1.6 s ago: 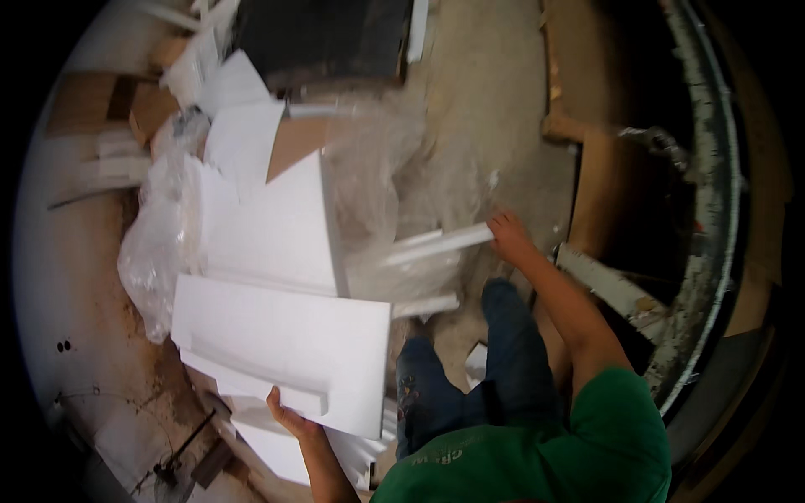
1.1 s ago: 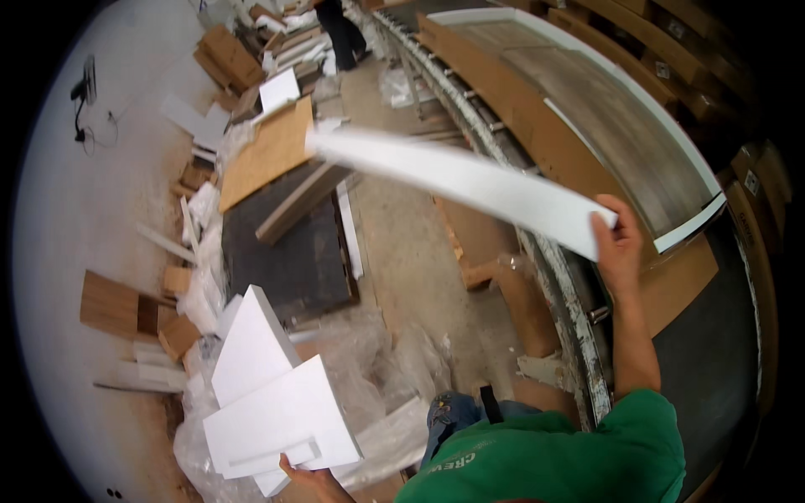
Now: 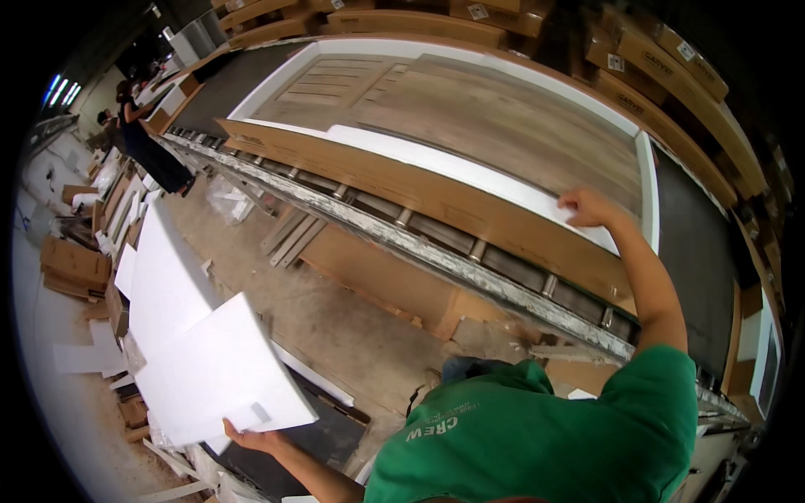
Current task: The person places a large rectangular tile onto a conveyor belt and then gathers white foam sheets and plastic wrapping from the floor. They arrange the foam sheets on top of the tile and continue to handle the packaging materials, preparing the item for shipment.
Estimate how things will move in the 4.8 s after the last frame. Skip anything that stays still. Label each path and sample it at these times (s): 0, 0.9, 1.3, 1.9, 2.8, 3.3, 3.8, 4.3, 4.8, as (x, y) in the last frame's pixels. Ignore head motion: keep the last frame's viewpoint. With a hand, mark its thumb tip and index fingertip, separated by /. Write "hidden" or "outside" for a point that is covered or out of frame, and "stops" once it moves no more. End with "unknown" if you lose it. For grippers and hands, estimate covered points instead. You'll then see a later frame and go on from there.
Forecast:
long flat white foam strip: (472, 174) (453, 155) stops
narrow white foam stick: (208, 425) (136, 239) (153, 170) (317, 55) (432, 107) (438, 102) (453, 123) (468, 138) (419, 86)
rectangular white foam sheet: (220, 371) (162, 198) (172, 143) (207, 103) (268, 61) (276, 65) (293, 56) (289, 53) (303, 44)
large square white foam sheet: (170, 296) (154, 122) (191, 83) (229, 62) (302, 35) (310, 42) (330, 31) (326, 31) (345, 28)
left hand: (228, 419)/(230, 399) (160, 246)/(165, 233) (175, 174)/(179, 170) (191, 141)/(202, 142) (239, 77)/(251, 79) (251, 78)/(260, 79) (264, 72)/(271, 74) (264, 71)/(271, 74) (281, 67)/(291, 69)
right hand: (574, 228)/(568, 212) (290, 118)/(285, 112) (210, 141)/(205, 125) (328, 103)/(341, 87) (392, 153)/(417, 136) (405, 149)/(432, 124) (441, 92)/(447, 90) (457, 89)/(461, 81) (362, 71)/(372, 69)

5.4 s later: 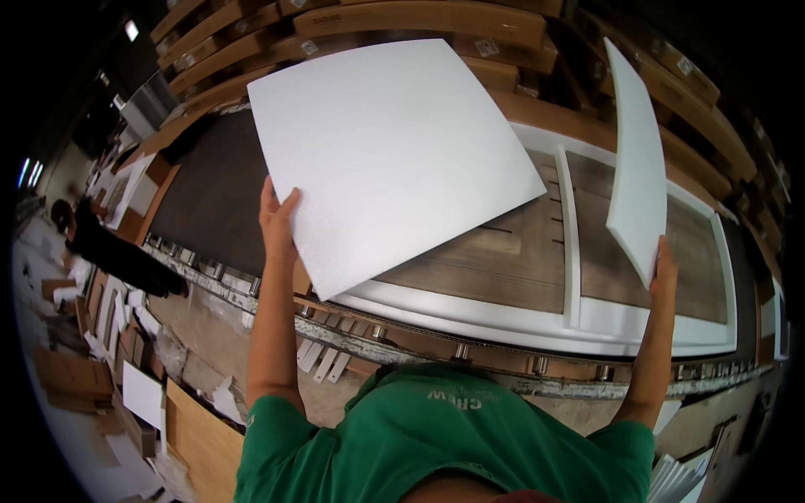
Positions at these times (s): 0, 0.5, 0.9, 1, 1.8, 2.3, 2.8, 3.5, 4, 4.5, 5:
rectangular white foam sheet: (639, 163) (658, 161) (664, 180) (659, 173) (667, 192) (661, 168) (599, 183) (603, 191) (658, 191) (584, 377) (701, 272)
large square white foam sheet: (390, 157) (393, 149) (467, 193) (467, 193) (498, 219) (485, 217) (488, 230) (501, 229) (515, 238) (492, 200) (492, 200)
left hand: (298, 193)/(277, 176) (335, 213)/(323, 196) (339, 247)/(335, 250) (315, 201)/(304, 194) (384, 223)/(373, 204) (390, 224)/(377, 214) (425, 193)/(409, 180) (477, 195)/(459, 162) (505, 214)/(495, 176) (510, 243)/(537, 214) (599, 265)/(634, 251)
right hand: (661, 236)/(652, 236) (670, 240)/(662, 239) (677, 251)/(670, 253) (674, 247)/(666, 249) (679, 257)/(673, 260) (680, 250)/(674, 250) (649, 251)/(645, 256) (648, 270)/(645, 272) (682, 277)/(671, 276) (641, 456)/(638, 454) (679, 484)/(675, 482)

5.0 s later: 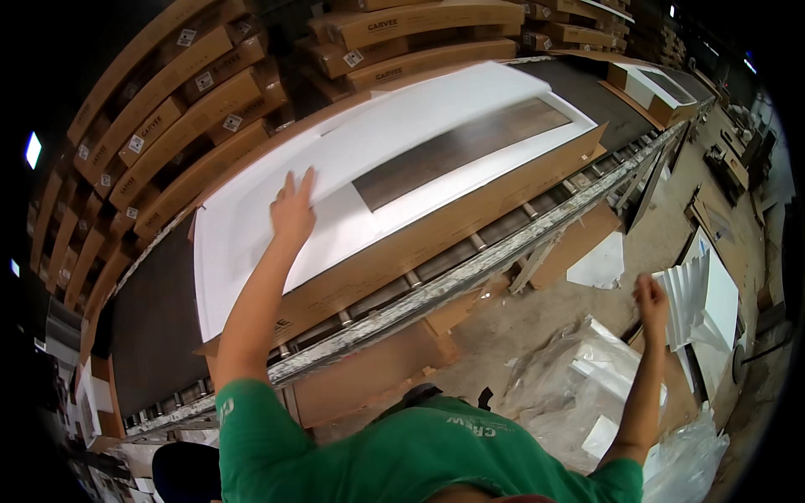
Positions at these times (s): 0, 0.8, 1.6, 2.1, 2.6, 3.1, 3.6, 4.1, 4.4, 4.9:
rectangular white foam sheet: (409, 119) (435, 103) (465, 95) (532, 81) hidden hidden hidden hidden hidden hidden
left hand: (302, 207)/(312, 172) (428, 131)/(416, 115) (427, 109)/(413, 95) (535, 72)/(525, 71) (656, 138)/(654, 135) (703, 170)/(705, 169) (693, 183)/(690, 183) (683, 181)/(680, 179) (702, 206)/(701, 205) (698, 239)/(697, 239)
right hand: (641, 280)/(637, 282) (633, 370)/(632, 372) (610, 302)/(610, 306) (638, 321)/(636, 327) (662, 295)/(660, 300) (690, 255)/(688, 259) (715, 235)/(713, 238) (711, 239)/(709, 242) (708, 227)/(707, 230) (695, 249)/(699, 252)

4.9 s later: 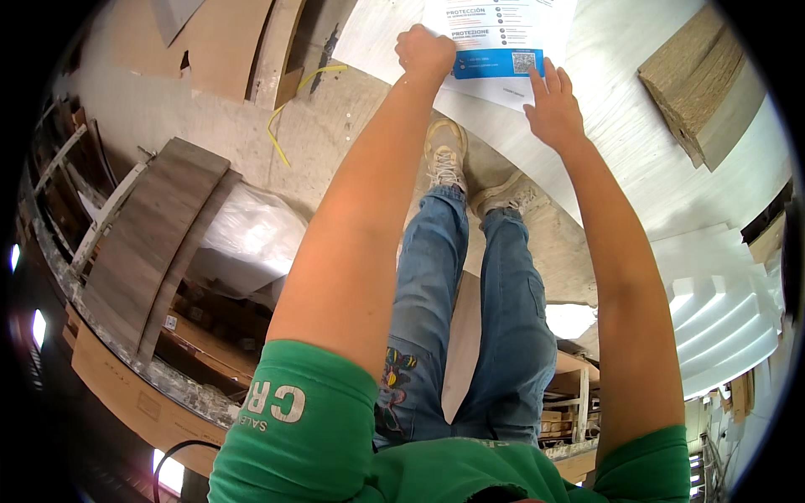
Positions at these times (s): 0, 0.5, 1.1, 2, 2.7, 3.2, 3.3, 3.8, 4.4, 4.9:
printed paper leaflets: (497, 38) (499, 39) (497, 125) (563, 191) (736, 287) (626, 466) (619, 499) outside (606, 475) outside
bundle of narrow wood planks: (711, 88) (711, 88) (736, 92) (718, 126) (667, 326) (570, 454) (578, 477) outside (584, 479) (560, 497)
left hand: (437, 41)/(420, 29) (477, 18)/(450, 16) (439, 108)/(435, 94) (501, 178)/(501, 157) (730, 280)/(723, 257) (619, 468)/(630, 449) outside/(626, 488) outside (610, 482)/(617, 473) outside/(558, 502)
right hand: (530, 103)/(533, 67) (526, 118)/(532, 75) (704, 91)/(752, 124) (668, 166)/(722, 176) (592, 408)/(641, 402) (479, 493)/(520, 500) (472, 501)/outside outside (529, 496)/(544, 501) outside

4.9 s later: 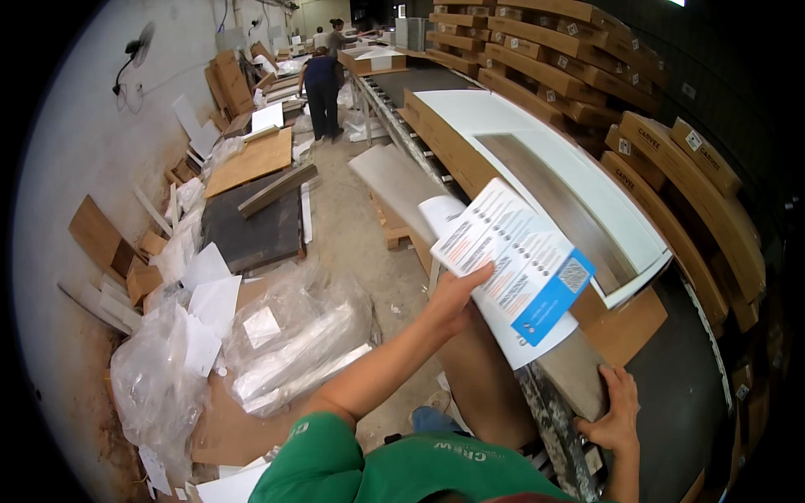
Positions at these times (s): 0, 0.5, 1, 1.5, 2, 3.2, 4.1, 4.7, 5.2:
printed paper leaflets: (509, 267) (575, 222) (578, 228) (553, 205) (616, 181) (612, 220) stops
bundle of narrow wood planks: (484, 283) (564, 231) (556, 218) (573, 240) (581, 246) (586, 245) (550, 271) (540, 261) (544, 292)
left hand: (490, 270)/(493, 260) (568, 199)/(567, 199) (566, 204)/(567, 205) (549, 176)/(552, 181) (612, 166)/(617, 172) (554, 196)/(576, 191) (521, 207)/(543, 201) (499, 177)/(496, 168) (521, 191)/(533, 182)
right hand: (584, 423)/(604, 375) (612, 327)/(629, 287) (609, 293)/(621, 259) (614, 295)/(626, 265) (616, 300)/(628, 273) (633, 313)/(649, 293) (602, 346)/(631, 328) (617, 333)/(630, 330) (608, 332)/(621, 325)

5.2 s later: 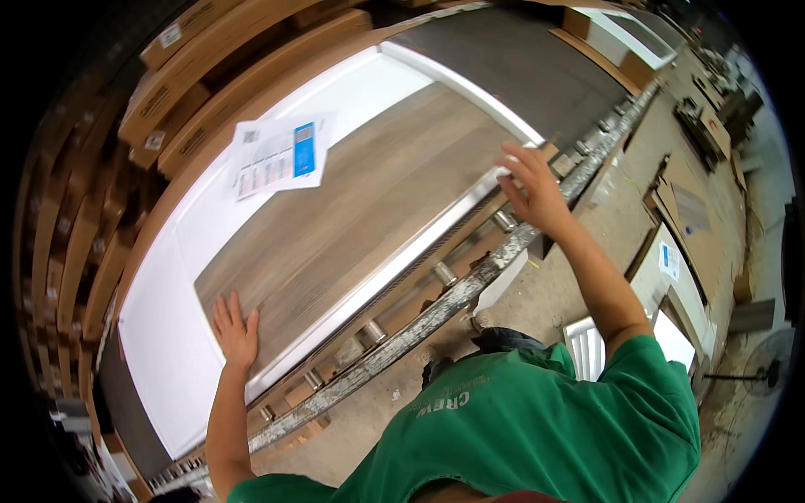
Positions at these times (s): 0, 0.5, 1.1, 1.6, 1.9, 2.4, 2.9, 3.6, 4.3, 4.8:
bundle of narrow wood planks: (375, 251) (397, 193) (397, 193) (397, 193) (397, 193) hidden hidden hidden hidden hidden
thin wood-grain panel with stickers: hidden (613, 191) (623, 186) (636, 173) (642, 165) (653, 160) (660, 145) (655, 147) (656, 145) (657, 156)
dark wood-grain panel: hidden (640, 117) (640, 117) (640, 117) (640, 117) (640, 117) (639, 117) (645, 111) (657, 138) (639, 157)
left hand: (254, 315)/(233, 296) (503, 270)/(500, 264) (589, 194)/(578, 176) (607, 205)/(603, 189) (629, 187)/(624, 179) (642, 180)/(639, 183) (661, 166)/(659, 165) (655, 167)/(653, 168) (650, 162)/(647, 168) (653, 155)/(649, 159)
right hand: (507, 178)/(505, 161) (584, 288)/(582, 280) (626, 349)/(626, 346) (665, 271)/(664, 270) (680, 212)/(679, 212) (672, 122)/(670, 124) (654, 89)/(653, 93) (661, 93)/(661, 98) (680, 123)/(679, 127) (678, 148)/(677, 153)

